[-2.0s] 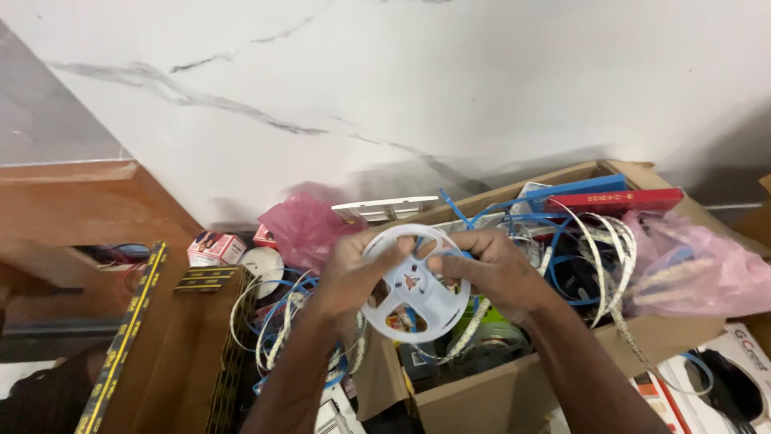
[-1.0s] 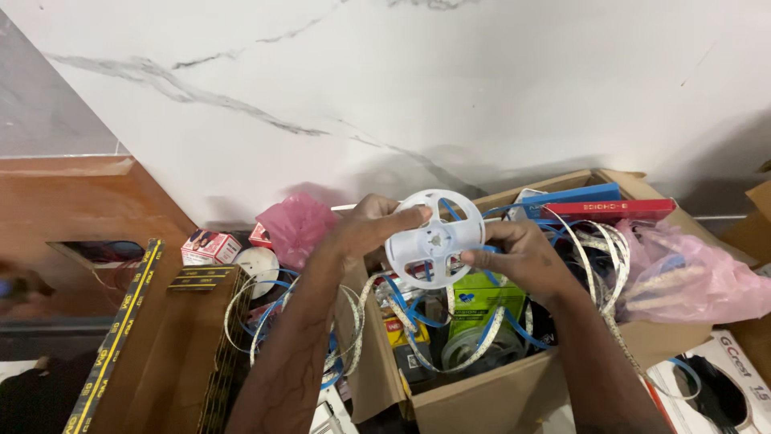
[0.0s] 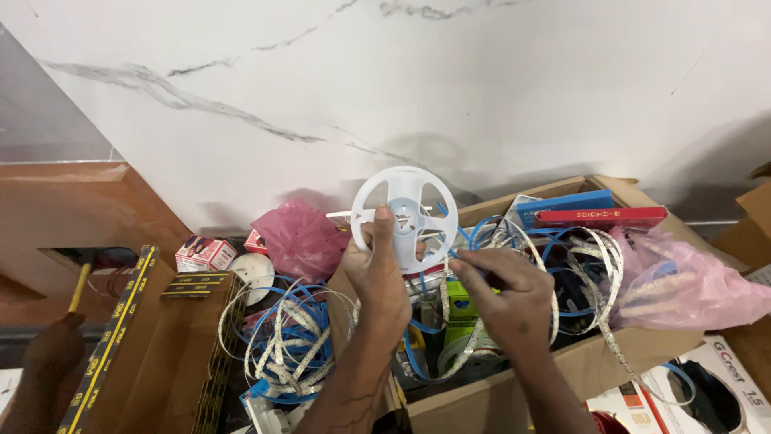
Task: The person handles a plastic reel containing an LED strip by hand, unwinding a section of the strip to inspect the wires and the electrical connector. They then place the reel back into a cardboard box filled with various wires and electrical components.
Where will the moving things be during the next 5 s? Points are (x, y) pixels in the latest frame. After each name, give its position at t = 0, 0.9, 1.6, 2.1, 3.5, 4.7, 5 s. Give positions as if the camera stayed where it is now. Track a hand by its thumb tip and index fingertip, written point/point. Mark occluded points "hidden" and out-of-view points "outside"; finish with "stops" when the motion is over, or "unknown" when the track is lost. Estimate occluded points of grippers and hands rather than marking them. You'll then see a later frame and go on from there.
white plastic reel: (405, 221) (462, 261) (470, 266) (443, 275) (437, 260) (474, 271) (455, 300)
blue-backed LED strip: (446, 295) (480, 335) (479, 338) (488, 341) (466, 340) (465, 350) (431, 357)
left hand: (382, 213)/(395, 219) (460, 241)/(458, 241) (468, 281)/(475, 270) (431, 250)/(435, 255) (394, 243)/(414, 242) (439, 279)/(457, 280) (453, 259)/(458, 263)
right hand: (456, 266)/(462, 251) (494, 259)/(488, 259) (500, 281)/(495, 269) (513, 304)/(501, 289) (463, 310)/(466, 288) (505, 282)/(502, 266) (489, 288)/(478, 287)

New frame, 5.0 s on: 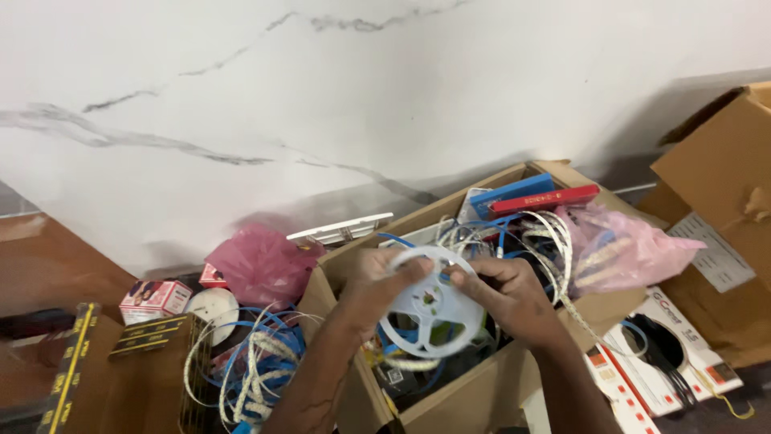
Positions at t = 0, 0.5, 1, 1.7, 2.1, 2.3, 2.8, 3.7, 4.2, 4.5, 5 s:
white plastic reel: (430, 301) (409, 268) (425, 301) (409, 259) (421, 299) (393, 253) (431, 262) (411, 260) (417, 310) (395, 265) (428, 320)
blue-backed LED strip: (416, 363) (446, 343) (438, 371) (451, 354) (451, 366) (454, 331) (454, 338) (451, 349) (448, 372) (450, 309) (478, 245)
left hand: (422, 263)/(427, 265) (390, 279)/(390, 267) (423, 279)/(426, 278) (419, 293)/(438, 278) (409, 268)/(418, 268) (373, 236)/(382, 232) (409, 287)/(423, 271) (422, 300)/(439, 287) (410, 266)/(419, 272) (352, 245)/(370, 249) (418, 282)/(426, 281)
right hand: (459, 285)/(449, 285) (428, 319)/(435, 287) (463, 282)/(453, 280) (442, 302)/(443, 305) (459, 280)/(462, 287) (446, 278)/(444, 267) (466, 284)/(460, 284) (444, 290)/(443, 284) (450, 294)/(450, 291) (433, 321)/(434, 292) (460, 289)/(456, 305)

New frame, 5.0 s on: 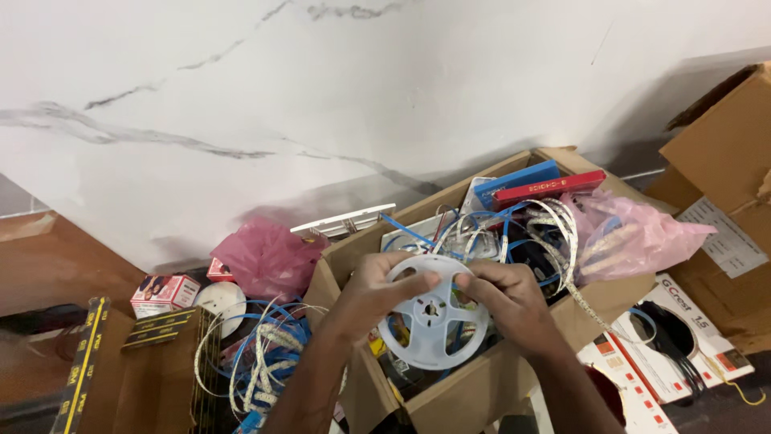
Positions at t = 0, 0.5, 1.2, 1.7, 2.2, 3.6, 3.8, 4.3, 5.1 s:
white plastic reel: (432, 311) (396, 253) (425, 289) (409, 254) (408, 255) (428, 303) (431, 304) (329, 244) (409, 274)
blue-backed LED strip: (482, 235) (450, 296) (498, 231) (460, 277) (474, 247) (472, 226) (467, 224) (416, 262) (458, 224)
left hand: (422, 274)/(431, 272) (363, 244)/(373, 246) (417, 244)/(422, 253) (372, 233)/(389, 235) (399, 231)/(401, 243) (397, 276)/(393, 244) (423, 277)/(427, 273) (303, 229)/(309, 228) (372, 251)/(391, 245)
right hand: (464, 279)/(461, 295) (434, 309)/(436, 277) (455, 268)/(453, 272) (440, 290)/(443, 252) (454, 270)/(453, 248) (452, 265)/(455, 273) (443, 260)/(449, 266) (427, 275)/(450, 283) (471, 234)/(461, 216)

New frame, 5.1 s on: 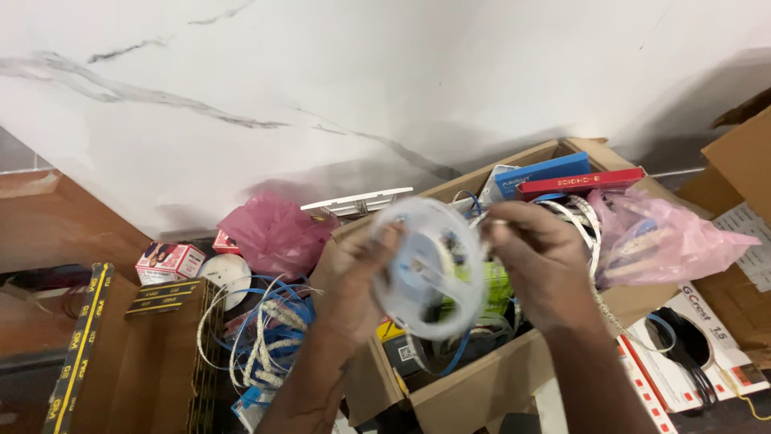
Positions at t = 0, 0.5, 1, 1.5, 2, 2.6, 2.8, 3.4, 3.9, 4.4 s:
white plastic reel: (428, 268) (133, 342) (217, 255) (386, 275) (254, 281) (314, 215) (316, 211) (307, 219) (402, 292) (118, 236)
blue-backed LED strip: (484, 218) (494, 175) (469, 211) (489, 201) (472, 196) (457, 200) (464, 205) (486, 207) (457, 190) (535, 190)
left hand: (390, 241)/(410, 235) (219, 257)/(247, 243) (160, 243)/(179, 226) (337, 249)/(354, 233) (232, 244)/(245, 236) (263, 180)/(274, 169) (265, 183)/(273, 169) (300, 195)/(304, 188) (332, 257)/(351, 242) (62, 231)/(69, 214)
right hand: (498, 230)/(488, 210) (628, 123)/(620, 113) (605, 113)/(584, 105) (410, 289)/(405, 180) (701, 120)/(700, 106) (482, 222)/(497, 222) (475, 253)/(501, 242) (555, 127)/(538, 135) (447, 221)/(444, 198) (613, 154)/(590, 140)

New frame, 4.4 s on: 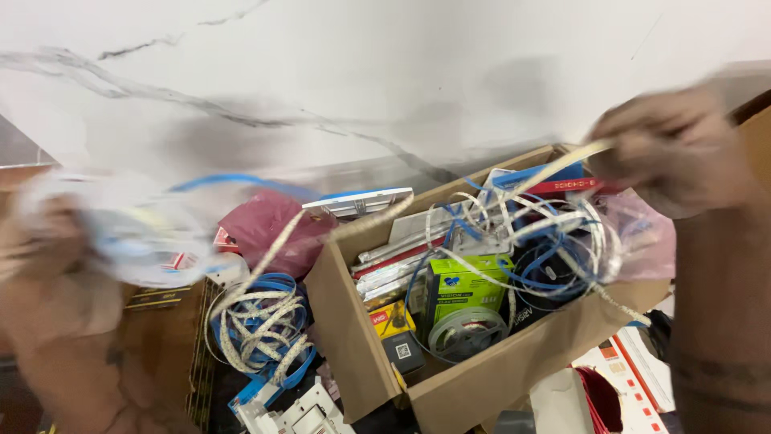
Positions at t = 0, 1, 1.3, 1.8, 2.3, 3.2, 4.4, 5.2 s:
white plastic reel: (120, 229) (362, 285) (46, 225) (361, 269) (17, 240) (361, 294) (388, 258) (402, 265)
blue-backed LED strip: (530, 187) (452, 242) (448, 179) (431, 229) (400, 214) (414, 204) (450, 186) (443, 205)
left hand: (65, 223)/(72, 206) (316, 241)/(333, 232) (12, 197)/(15, 183) (311, 256)/(319, 237) (18, 221)/(35, 207) (324, 263)/(340, 256) (392, 242)/(395, 229) (389, 236)/(400, 229)
right hand: (603, 153)/(581, 140) (423, 210)/(395, 173) (527, 185)/(504, 176) (378, 182)/(367, 172) (466, 244)/(463, 241) (447, 209)/(430, 182) (469, 197)/(467, 183) (458, 222)/(455, 205)

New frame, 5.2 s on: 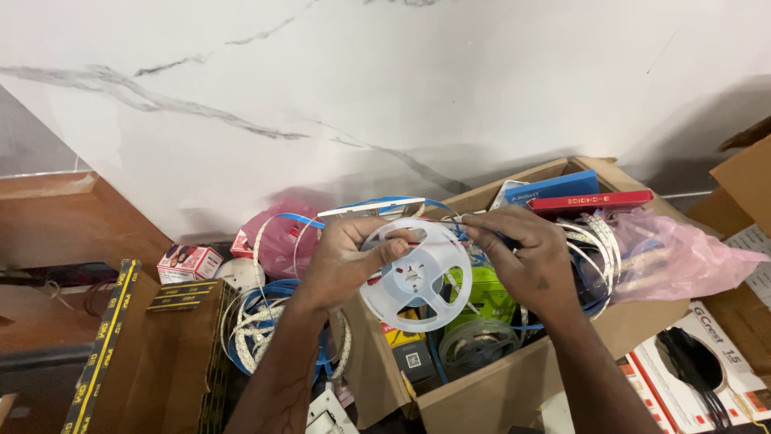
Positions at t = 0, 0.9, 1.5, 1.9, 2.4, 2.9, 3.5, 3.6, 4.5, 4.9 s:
white plastic reel: (414, 275) (416, 282) (419, 288) (429, 298) (423, 310) (424, 311) (425, 302) (424, 304) (408, 276) (414, 228)
blue-backed LED strip: (455, 217) (471, 219) (472, 222) (464, 226) (454, 236) (455, 235) (457, 235) (455, 234) (469, 267) (457, 279)
left hand: (402, 246)/(413, 240) (407, 254)/(415, 244) (411, 261)/(419, 249) (426, 274)/(431, 261) (433, 262)/(433, 272) (437, 282)/(437, 273) (432, 270)/(433, 264) (432, 272)/(433, 265) (406, 248)/(410, 243) (390, 210)/(393, 204)
right hand: (471, 234)/(467, 217) (496, 232)/(493, 221) (501, 235)/(497, 227) (488, 250)/(464, 241) (463, 268)/(457, 258) (466, 270)/(458, 258) (481, 276)/(463, 256) (476, 274)/(461, 265) (468, 285)/(461, 265) (454, 255)/(458, 249)

